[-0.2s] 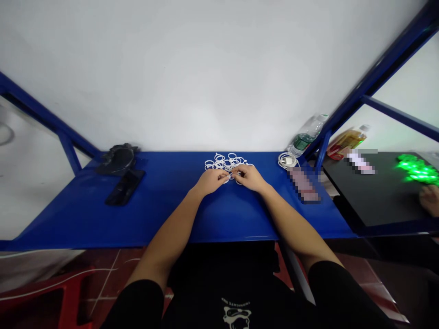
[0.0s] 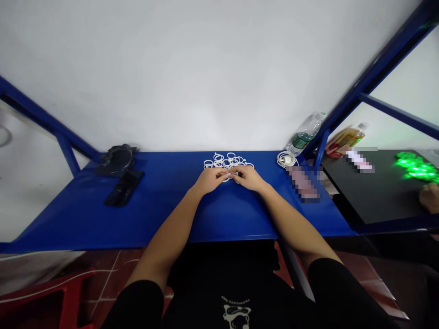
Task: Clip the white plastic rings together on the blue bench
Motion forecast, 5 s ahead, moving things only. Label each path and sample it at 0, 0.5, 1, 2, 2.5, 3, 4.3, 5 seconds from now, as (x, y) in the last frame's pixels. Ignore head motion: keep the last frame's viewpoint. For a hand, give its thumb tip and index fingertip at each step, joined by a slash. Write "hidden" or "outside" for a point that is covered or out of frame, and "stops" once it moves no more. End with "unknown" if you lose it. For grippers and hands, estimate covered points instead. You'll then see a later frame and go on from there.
white plastic ring: (226, 177) (219, 192) (224, 208) stops
white plastic ring: hidden hidden hidden (232, 175) (231, 179) (230, 182) (227, 197) (231, 201)
white plastic ring: hidden hidden hidden hidden hidden hidden (249, 169) (230, 170)
left hand: (229, 176)/(230, 175) (223, 190)/(227, 192) (229, 197)/(229, 201) (229, 173)/(232, 175) (233, 177)/(231, 180) (233, 178)/(232, 182) (237, 192)/(235, 190) (232, 175)/(229, 168)
right hand: (231, 176)/(227, 174) (242, 170)/(239, 169) (244, 172)/(240, 170) (233, 175)/(230, 174) (236, 178)/(232, 179) (235, 179)/(235, 182) (251, 170)/(247, 168) (233, 172)/(230, 172)

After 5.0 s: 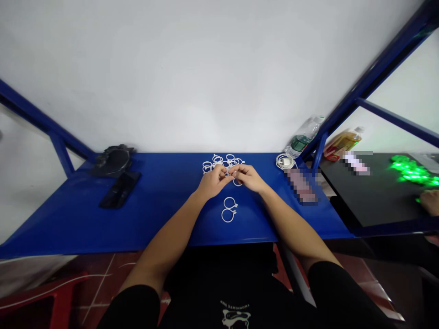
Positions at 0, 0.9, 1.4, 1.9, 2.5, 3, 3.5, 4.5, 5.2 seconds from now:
white plastic ring: (229, 172) (229, 178) (228, 202) stops
white plastic ring: hidden hidden (238, 180) (229, 177) (230, 180) (231, 181) (227, 193) (227, 198) (227, 198)
white plastic ring: hidden hidden hidden hidden hidden hidden (239, 170) (231, 173) (229, 182)
left hand: (231, 177)/(228, 170) (230, 179)/(222, 183) (234, 190)/(227, 192) (227, 175)/(230, 175) (228, 179)/(228, 182) (230, 183)/(228, 186) (232, 184)/(229, 188) (230, 176)/(230, 174) (230, 179)/(221, 186)
right hand: (232, 174)/(229, 173) (237, 178)/(228, 175) (240, 180)/(238, 177) (232, 176)/(231, 175) (234, 179)/(230, 179) (236, 180)/(231, 180) (241, 175)/(237, 171) (233, 177)/(229, 171) (233, 179)/(231, 182)

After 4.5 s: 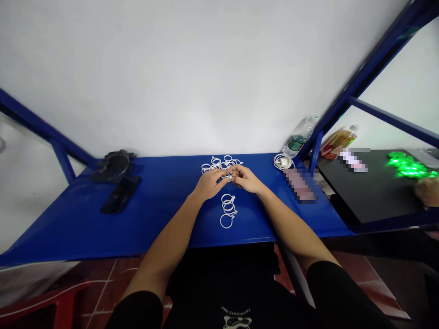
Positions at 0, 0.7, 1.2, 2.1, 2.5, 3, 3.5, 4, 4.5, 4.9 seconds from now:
white plastic ring: (229, 175) (228, 184) (229, 181) (215, 210) stops
white plastic ring: hidden hidden hidden (226, 175) (226, 177) (228, 178) (240, 186) (245, 193) stops
white plastic ring: hidden hidden hidden hidden hidden hidden hidden (233, 174) (232, 182) (232, 181)
left hand: (228, 178)/(228, 175) (229, 180)/(220, 187) (230, 181)/(221, 187) (222, 174)/(226, 168) (225, 177)/(222, 180) (229, 182)/(224, 183) (214, 177)/(213, 172) (222, 172)/(222, 173) (231, 179)/(229, 181) (231, 179)/(229, 182)
right hand: (231, 178)/(227, 173) (231, 180)/(229, 183) (233, 181)/(228, 184) (231, 178)/(225, 171) (230, 178)/(225, 178) (233, 179)/(229, 182) (240, 179)/(235, 182) (238, 175)/(232, 174) (235, 180)/(233, 182) (235, 181)/(232, 183)

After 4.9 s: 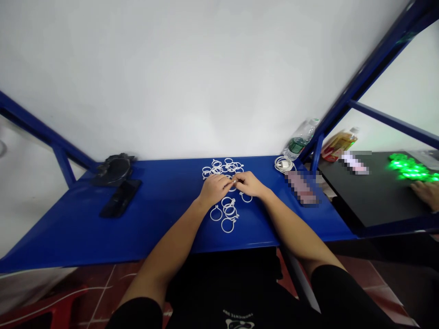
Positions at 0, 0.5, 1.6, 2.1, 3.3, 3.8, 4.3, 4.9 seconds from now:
white plastic ring: (233, 185) (237, 183) (240, 205) stops
white plastic ring: hidden hidden (230, 176) (234, 183) (239, 195) stops
white plastic ring: hidden hidden hidden hidden (229, 176) (231, 179) (235, 183) (237, 192)
right hand: (236, 184)/(233, 186) (241, 177)/(234, 179) (233, 176)/(229, 174) (239, 179)/(236, 182) (233, 177)/(230, 174) (234, 178)/(233, 181) (239, 179)/(237, 184) (239, 188)/(233, 191)

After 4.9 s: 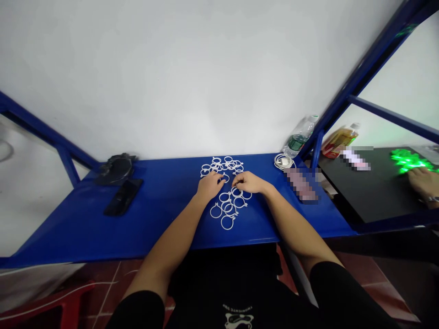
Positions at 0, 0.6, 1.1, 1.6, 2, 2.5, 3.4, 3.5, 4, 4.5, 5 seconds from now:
white plastic ring: (224, 179) (226, 181) (229, 175) (232, 175) (230, 191) (229, 192) stops
white plastic ring: hidden hidden hidden hidden (237, 173) (237, 170) (230, 180) (230, 180) (229, 189) stops
white plastic ring: hidden hidden hidden hidden hidden hidden hidden hidden hidden (206, 170) (228, 174)
left hand: (224, 180)/(223, 177) (224, 179)/(223, 179) (226, 175)/(226, 176) (228, 175)/(230, 175) (231, 187)/(229, 191) (230, 184)/(232, 184) (229, 181)/(226, 187) (230, 182)/(225, 187) (234, 187)/(226, 190) (209, 168)/(208, 169) (228, 179)/(229, 173)
right hand: (238, 186)/(232, 188) (233, 180)/(230, 176) (233, 176)/(232, 179) (237, 176)/(231, 176) (239, 176)/(234, 171) (238, 173)/(234, 167) (233, 180)/(229, 180) (234, 180)/(229, 180) (240, 175)/(235, 170) (241, 174)/(238, 173) (231, 176)/(228, 176)

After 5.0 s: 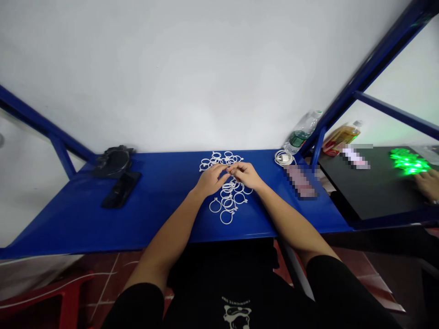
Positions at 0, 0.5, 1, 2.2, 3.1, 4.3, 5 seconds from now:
white plastic ring: (228, 169) (228, 171) (230, 177) (234, 186) (234, 186) hidden hidden
white plastic ring: hidden hidden (213, 165) (224, 166) (228, 174) (229, 185) (225, 189)
white plastic ring: hidden hidden hidden hidden (236, 159) (240, 161) (228, 170)
left hand: (229, 174)/(229, 168) (225, 171)/(225, 172) (217, 166)/(217, 163) (224, 171)/(224, 173) (227, 173)/(225, 178) (234, 182)/(233, 182) (225, 169)/(226, 173)
right hand: (231, 171)/(228, 171) (232, 173)/(225, 170) (235, 171)/(227, 173) (230, 172)/(225, 162) (231, 175)/(227, 174) (246, 165)/(242, 163) (231, 170)/(228, 170)

